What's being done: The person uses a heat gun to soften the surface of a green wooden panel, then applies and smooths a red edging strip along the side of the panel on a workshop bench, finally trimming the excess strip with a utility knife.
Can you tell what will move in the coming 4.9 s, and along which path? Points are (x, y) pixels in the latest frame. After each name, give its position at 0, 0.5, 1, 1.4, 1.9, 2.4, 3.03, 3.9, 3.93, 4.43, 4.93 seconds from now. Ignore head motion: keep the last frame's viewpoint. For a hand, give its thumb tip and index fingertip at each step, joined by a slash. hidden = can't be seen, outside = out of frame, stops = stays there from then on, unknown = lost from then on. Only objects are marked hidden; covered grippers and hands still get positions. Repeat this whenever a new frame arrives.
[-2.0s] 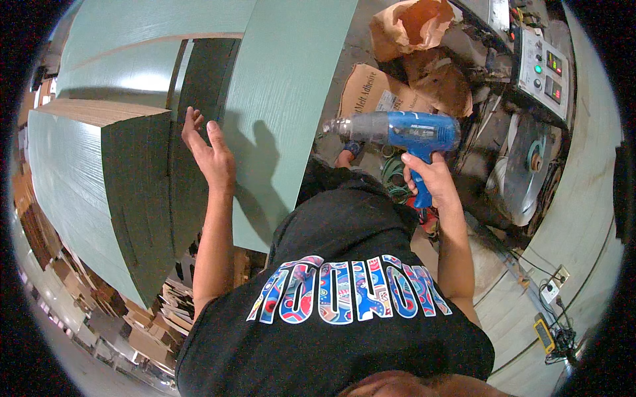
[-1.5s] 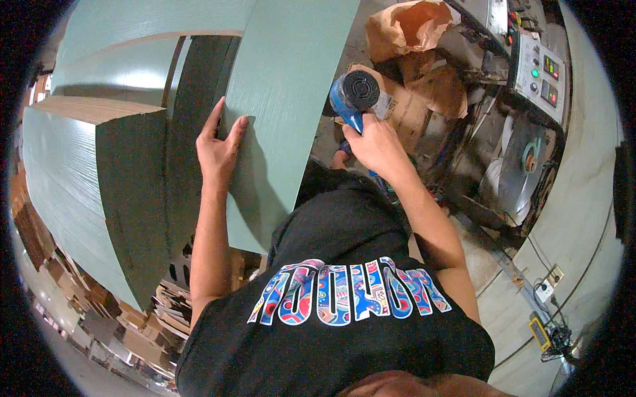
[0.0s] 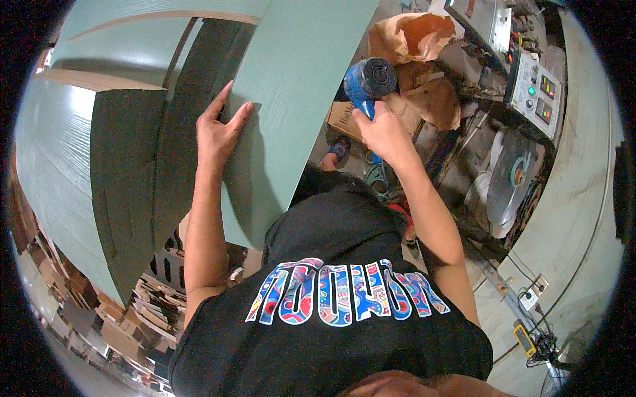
blue heat gun: (369, 83) (365, 109) (362, 73) (349, 96) (347, 142) (414, 137) (411, 164) (417, 149) (419, 148) (415, 143) (405, 144)
long green wooden panel: (296, 74) (297, 74) (283, 77) (282, 78) (287, 90) (293, 86) (291, 84) (291, 86) (291, 86) (290, 80) (290, 80)
left hand: (250, 105)/(231, 84) (251, 105)/(233, 84) (230, 120)/(213, 109) (235, 117)/(217, 102) (246, 117)/(227, 103) (244, 116)/(227, 103) (228, 115)/(215, 103) (227, 115)/(213, 103) (226, 114)/(213, 103) (212, 119)/(179, 110) (211, 117)/(179, 107)
right hand: (357, 111)/(370, 115) (354, 142)/(370, 147) (352, 100)/(365, 104) (337, 126)/(350, 128) (334, 172)/(350, 171) (411, 164)/(409, 171) (408, 189)/(423, 166) (411, 177)/(429, 157) (411, 177)/(429, 158) (407, 162)/(406, 171) (402, 161)/(395, 170)

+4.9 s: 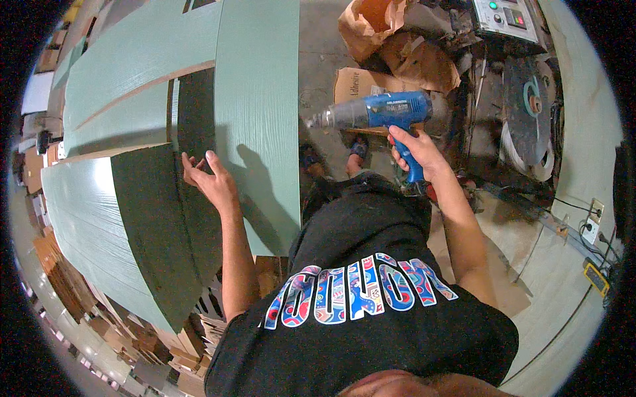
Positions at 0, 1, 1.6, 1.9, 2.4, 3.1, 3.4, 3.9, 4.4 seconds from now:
blue heat gun: (390, 111) (382, 114) (331, 105) (332, 113) (334, 132) (332, 62) (336, 121) (324, 56) (321, 109)
long green wooden panel: (257, 94) (257, 94) (264, 105) (261, 104) (263, 105) (267, 103) (264, 103) (261, 98) (258, 95)
left hand: (209, 152)/(183, 153) (226, 147)/(210, 144) (244, 143)/(224, 136) (244, 143)/(224, 136) (245, 142)/(227, 135) (246, 141)/(226, 135) (245, 142)/(225, 135) (241, 142)/(224, 135) (238, 144)/(225, 137)
right hand: (392, 128)/(393, 140) (382, 133)/(388, 140) (334, 137)/(351, 131) (336, 146)/(354, 141) (340, 166)/(354, 154) (334, 95)/(353, 91) (339, 150)/(356, 146) (331, 85)/(344, 76) (331, 140)/(342, 132)

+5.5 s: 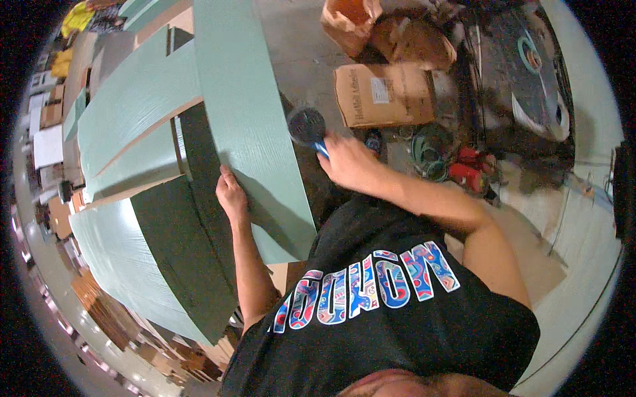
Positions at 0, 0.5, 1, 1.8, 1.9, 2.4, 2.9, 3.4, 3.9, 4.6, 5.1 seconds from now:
blue heat gun: (307, 129) (369, 92) (403, 81) (389, 94) (390, 94) (393, 99) (389, 97) (387, 93) (379, 98) (593, 224) (465, 368)
long green wooden panel: (242, 117) (239, 107) (225, 107) (227, 102) (229, 99) (228, 96) (234, 98) (238, 97) (201, 122) (176, 75) (184, 74)
left hand: (224, 165)/(236, 180) (221, 167)/(241, 173) (232, 162)/(256, 173) (249, 156)/(269, 168) (251, 155)/(271, 167) (250, 154)/(273, 166) (254, 153)/(279, 163) (254, 152)/(282, 157) (251, 149)/(265, 151) (265, 102)/(274, 108) (264, 106)/(273, 111)
right hand: (321, 153)/(329, 142) (376, 121)/(389, 114) (407, 108)/(416, 105) (394, 121)/(401, 116) (395, 122)/(402, 117) (398, 126)/(405, 122) (395, 125)/(402, 122) (393, 122)/(400, 118) (380, 125)/(391, 117) (595, 211)/(590, 206) (483, 346)/(482, 353)

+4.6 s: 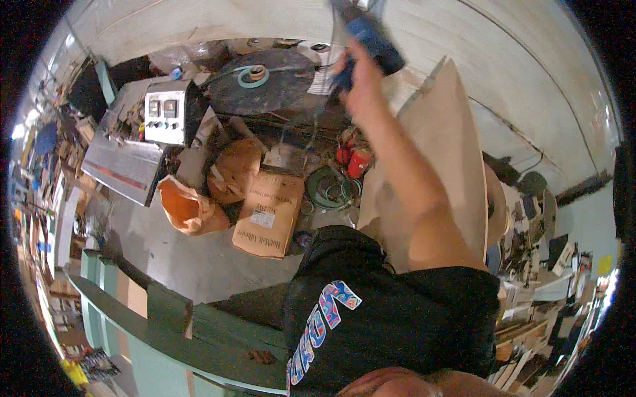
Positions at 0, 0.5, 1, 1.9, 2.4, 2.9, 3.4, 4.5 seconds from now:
blue heat gun: (366, 45) (542, 179) hidden hidden hidden hidden hidden hidden
long green wooden panel: (164, 349) (167, 346) (192, 354) (206, 336) (202, 335) (208, 333) (163, 337) (136, 315)
left hand: (217, 314)/(226, 310) (220, 316)/(228, 312) (241, 349)/(247, 344) (254, 345)/(260, 345) (257, 339)/(265, 338) (271, 346)/(279, 342) (255, 346)/(263, 340) (210, 340)/(222, 331)
right hand: (352, 43)/(348, 51) (522, 159)/(530, 158) (511, 166)/(517, 170) unknown

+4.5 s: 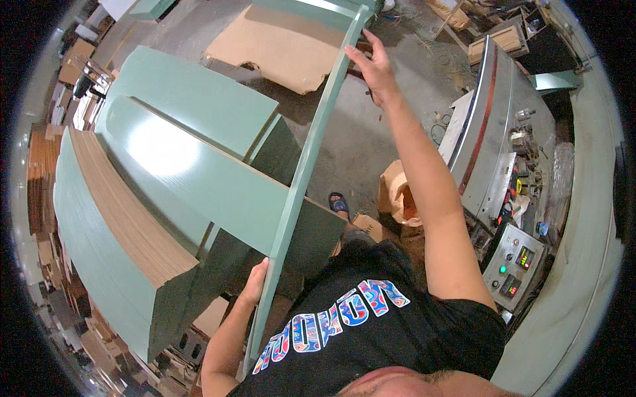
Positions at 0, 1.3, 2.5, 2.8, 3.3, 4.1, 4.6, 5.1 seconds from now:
long green wooden panel: (305, 169) (296, 167) (297, 129) (318, 82) (381, 31) (453, 19) (440, 22) (452, 1)
left hand: (266, 258)/(276, 273) (264, 259)/(274, 272) (266, 263)/(281, 272) (260, 211)/(277, 235) (313, 105)/(314, 129) (369, 9)/(359, 18) (405, 21)/(395, 33) (423, 13)/(417, 34)
right hand: (345, 50)/(361, 34) (314, 119)/(328, 88) (302, 113)/(284, 117) (324, 70)/(306, 74) (411, 14)/(384, 22) (468, 15)/(457, 19) (466, 16)/(466, 20) outside

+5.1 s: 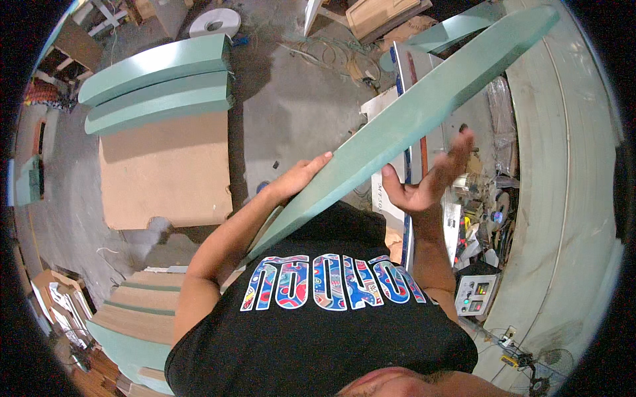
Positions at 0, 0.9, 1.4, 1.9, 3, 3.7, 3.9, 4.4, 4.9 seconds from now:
long green wooden panel: (383, 139) (336, 111) (368, 109) (364, 120) (436, 206) (434, 148) (439, 140) (449, 138) (447, 138)
left hand: (328, 154)/(327, 176) (312, 70)/(278, 86) (326, 81)/(312, 101) (357, 88)/(360, 119) (412, 148)/(386, 138) (431, 139)/(417, 130) (441, 138)/(426, 130) (445, 134)/(458, 132) (441, 136)/(457, 135)
right hand: (390, 159)/(436, 128) (380, 124)/(380, 105) (357, 184)/(394, 114) (316, 213)/(396, 118) (447, 222)/(453, 219) (446, 188)/(453, 182) (448, 183)/(456, 180) (447, 183)/(451, 185) (444, 185)/(449, 186)

